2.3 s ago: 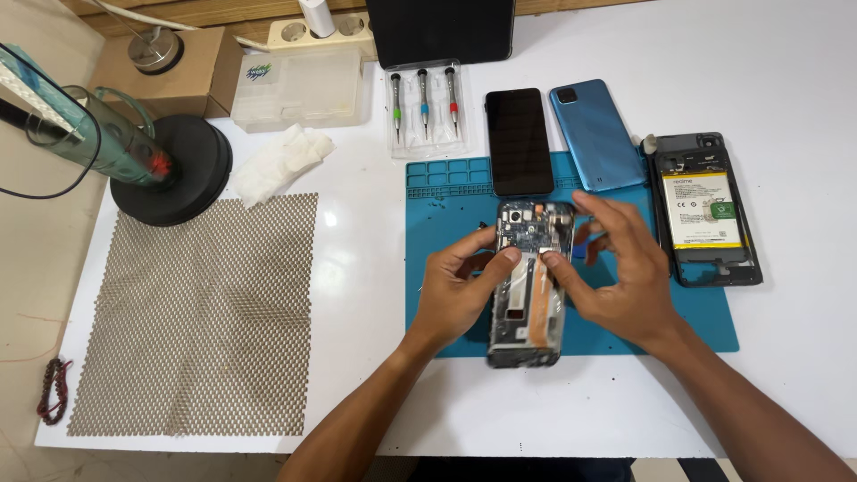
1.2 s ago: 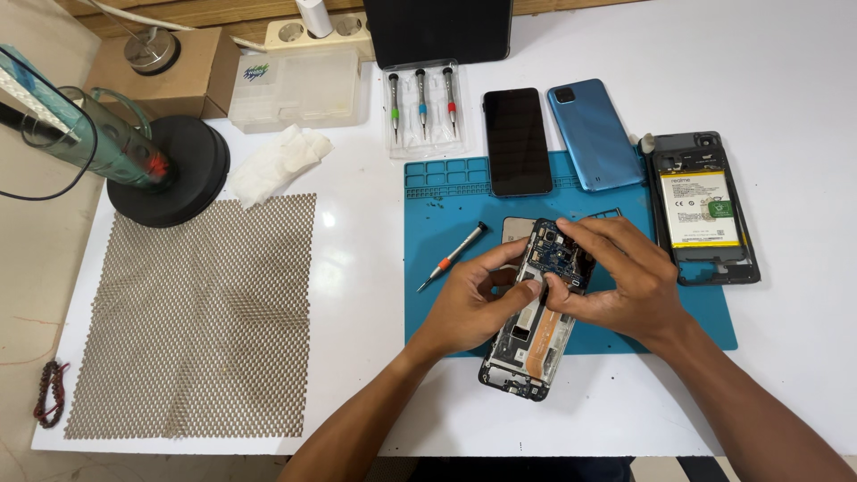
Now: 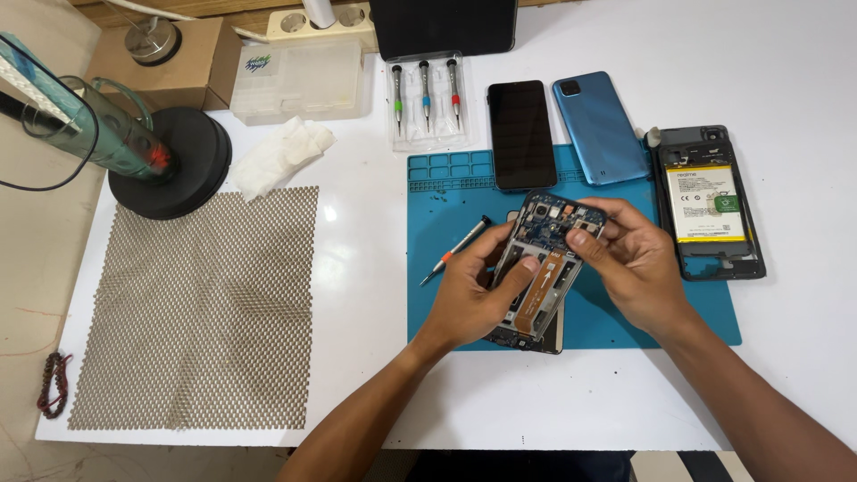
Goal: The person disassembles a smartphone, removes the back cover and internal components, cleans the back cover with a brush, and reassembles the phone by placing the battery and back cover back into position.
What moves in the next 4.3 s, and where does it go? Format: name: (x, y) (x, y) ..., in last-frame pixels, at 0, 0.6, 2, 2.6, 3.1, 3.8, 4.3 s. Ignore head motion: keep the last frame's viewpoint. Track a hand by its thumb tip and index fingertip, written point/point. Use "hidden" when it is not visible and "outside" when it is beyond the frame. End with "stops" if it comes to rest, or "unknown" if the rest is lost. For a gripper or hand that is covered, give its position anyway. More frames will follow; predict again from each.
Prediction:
phone midframe with circuit board: (544, 269) (545, 265) (563, 254) (573, 222) (578, 216) (575, 213) (567, 215)
left hand: (536, 268)/(537, 231) (535, 273)/(556, 238) (519, 247)/(511, 258) (488, 240)/(498, 210) (487, 237)/(505, 206) (482, 221)/(500, 209) (475, 218)/(488, 224)
right hand: (577, 239)/(571, 210) (591, 225)/(601, 195) (589, 215)/(581, 208) (626, 187)/(619, 183) (635, 183)/(630, 177) (631, 188)/(632, 176) (621, 195)/(620, 181)

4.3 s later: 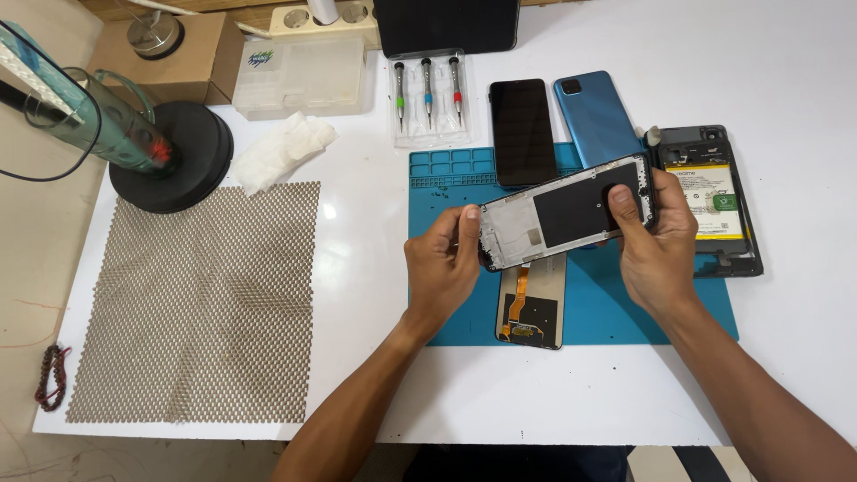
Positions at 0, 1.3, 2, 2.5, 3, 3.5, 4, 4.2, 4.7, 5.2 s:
phone midframe with circuit board: (566, 212) (528, 272) (465, 226) (468, 231) (470, 228) (465, 224) (470, 223) (476, 227) (485, 232) (491, 234)
phone display panel with orange flex cable: (533, 278) (533, 278) (533, 278) (538, 264) (565, 234) (576, 221) (554, 249) (549, 259) (545, 265) (541, 266)
left hand: (476, 213)/(488, 220) (497, 259)/(552, 216) (437, 197)/(460, 172) (441, 199)/(458, 169) (429, 199)/(493, 198) (420, 204)/(490, 192) (433, 209)/(460, 177) (447, 210)/(458, 172) (468, 220)/(445, 169) (485, 226)/(448, 170)
right hand: (621, 191)/(620, 178) (564, 246)/(579, 187) (548, 267)/(573, 247) (555, 254)/(570, 225) (576, 225)/(562, 190) (615, 199)/(548, 189) (560, 253)/(560, 193) (547, 263)/(550, 200) (540, 272)/(536, 214) (539, 274)/(532, 222)

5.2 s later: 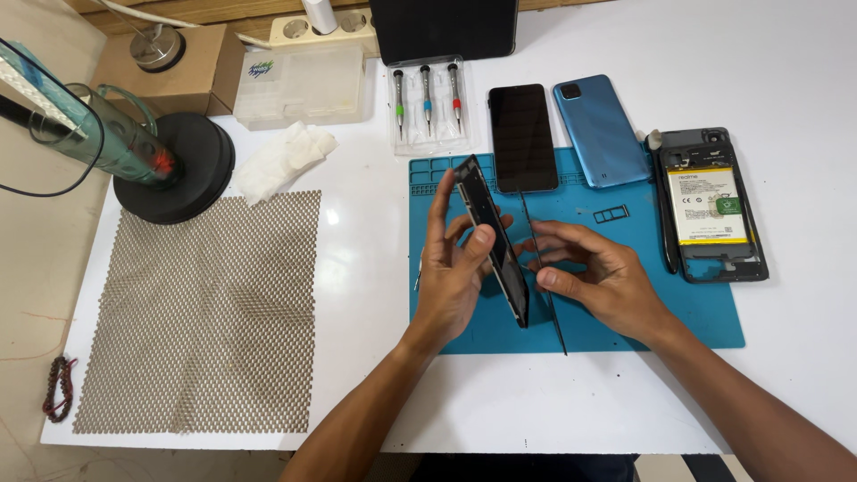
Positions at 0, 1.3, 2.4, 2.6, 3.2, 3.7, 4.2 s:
phone midframe with circuit board: (493, 241) (532, 264) (510, 264) (516, 269) (539, 296) stops
phone display panel with orange flex cable: (544, 273) (539, 271) (597, 213) (596, 212) (546, 229) (545, 243) (525, 233)
left hand: (486, 234)/(449, 177) (539, 270)/(512, 197) (484, 233)/(490, 221) (496, 238)/(495, 222) (527, 261)/(511, 206) (532, 257)/(516, 201) (513, 239)/(508, 204)
right hand: (542, 281)/(534, 228) (542, 279)/(533, 231) (634, 197)/(609, 188) (633, 194)/(609, 185) (586, 222)/(559, 214) (591, 219)/(567, 239) (646, 202)/(667, 177)

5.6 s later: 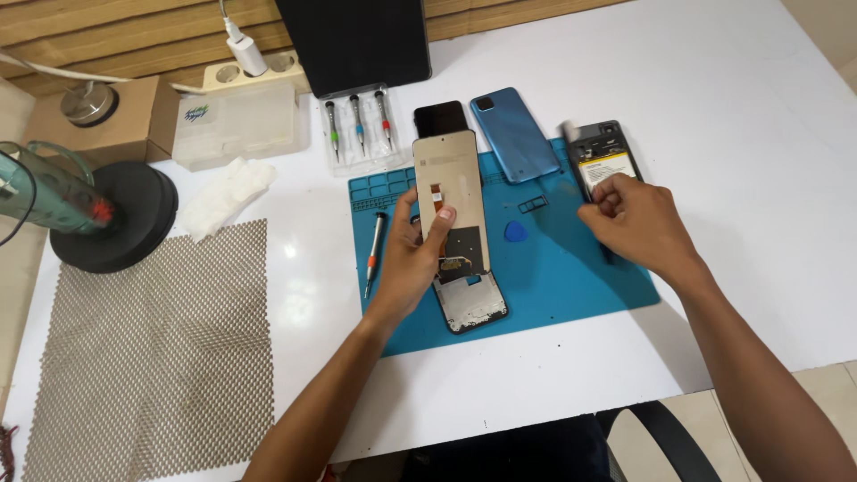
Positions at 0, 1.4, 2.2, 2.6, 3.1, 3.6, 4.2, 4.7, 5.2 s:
phone display panel with orange flex cable: (451, 205) (445, 220) (449, 224) (446, 223) (445, 224) (448, 223) (461, 233) (468, 242) (469, 243)
black brush with white bristles: (588, 191) (495, 151) (481, 194) (485, 187) (489, 138) (485, 184) (522, 127) (515, 141) (522, 140)
left hand: (449, 212)/(439, 191) (445, 201)/(440, 202) (445, 205)/(446, 204) (444, 202)/(449, 204) (441, 206)/(444, 203) (444, 204)/(447, 204) (459, 219)/(457, 210) (473, 230)/(455, 218) (476, 233)/(453, 221)
right hand: (586, 213)/(597, 205) (545, 224)/(523, 204) (534, 249)/(499, 236) (529, 243)/(497, 228) (544, 214)/(522, 185) (536, 247)/(500, 231) (525, 226)/(530, 181) (524, 219)/(521, 190) (526, 226)/(516, 200)

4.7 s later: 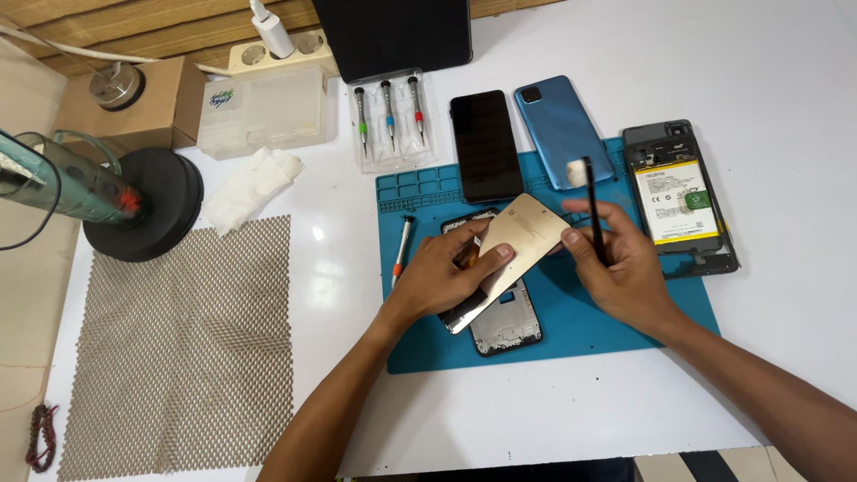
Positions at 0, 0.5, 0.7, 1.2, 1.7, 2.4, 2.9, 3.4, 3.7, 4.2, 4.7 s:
black brush with white bristles: (595, 224) (603, 213) (602, 216) (605, 218) (604, 222) (606, 221) (607, 220) (613, 212) (612, 212) (595, 239) (602, 229)
left hand: (508, 252)/(487, 230) (511, 255)/(485, 233) (511, 254)/(486, 231) (512, 258)/(490, 231) (513, 260)/(489, 234) (513, 263)/(489, 237) (513, 263)/(489, 235) (510, 262)/(487, 229) (513, 262)/(491, 225) (515, 271)/(494, 223) (502, 265)/(484, 221)
right hand: (567, 241)/(564, 207) (568, 247)/(558, 216) (571, 243)/(554, 217) (571, 247)/(562, 220) (577, 244)/(557, 220) (563, 261)/(559, 226) (569, 257)/(562, 227) (588, 235)/(562, 222) (580, 243)/(571, 236) (582, 255)/(585, 264) (583, 246)/(575, 219)

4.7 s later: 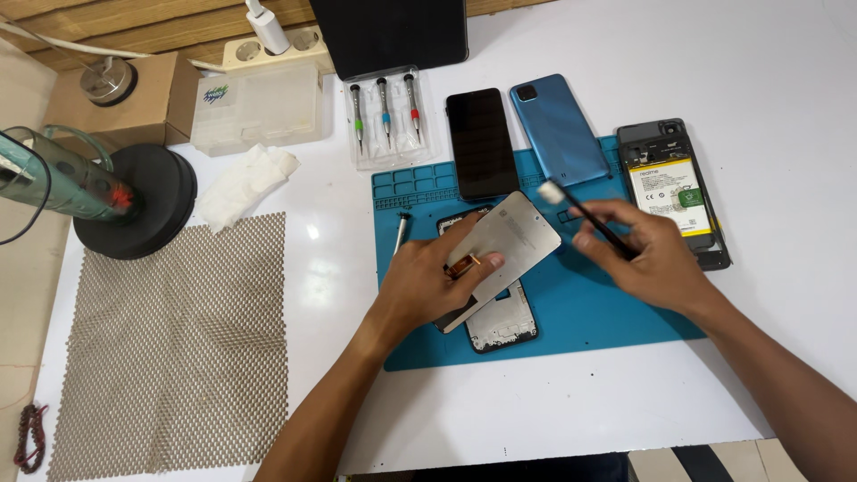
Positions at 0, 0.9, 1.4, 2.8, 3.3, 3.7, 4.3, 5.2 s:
phone display panel with orange flex cable: (495, 260) (516, 264) (513, 259) (486, 220) (479, 218) (481, 217) (509, 235) (517, 241)
black brush with white bristles: (599, 226) (591, 230) (566, 248) (562, 272) (559, 272) (562, 270) (577, 257) (574, 270)
left hand: (499, 262)/(481, 218) (522, 256)/(501, 225) (522, 251)/(500, 222) (523, 255)/(463, 195) (517, 250)/(453, 190) (521, 255)/(457, 192) (538, 275)/(490, 192) (539, 281)/(495, 194)
right hand: (580, 242)/(572, 216) (546, 282)/(562, 207) (542, 280)/(564, 189) (540, 293)/(529, 285) (536, 297)/(525, 283) (542, 291)/(530, 277) (548, 286)/(538, 276) (550, 289)/(545, 289)

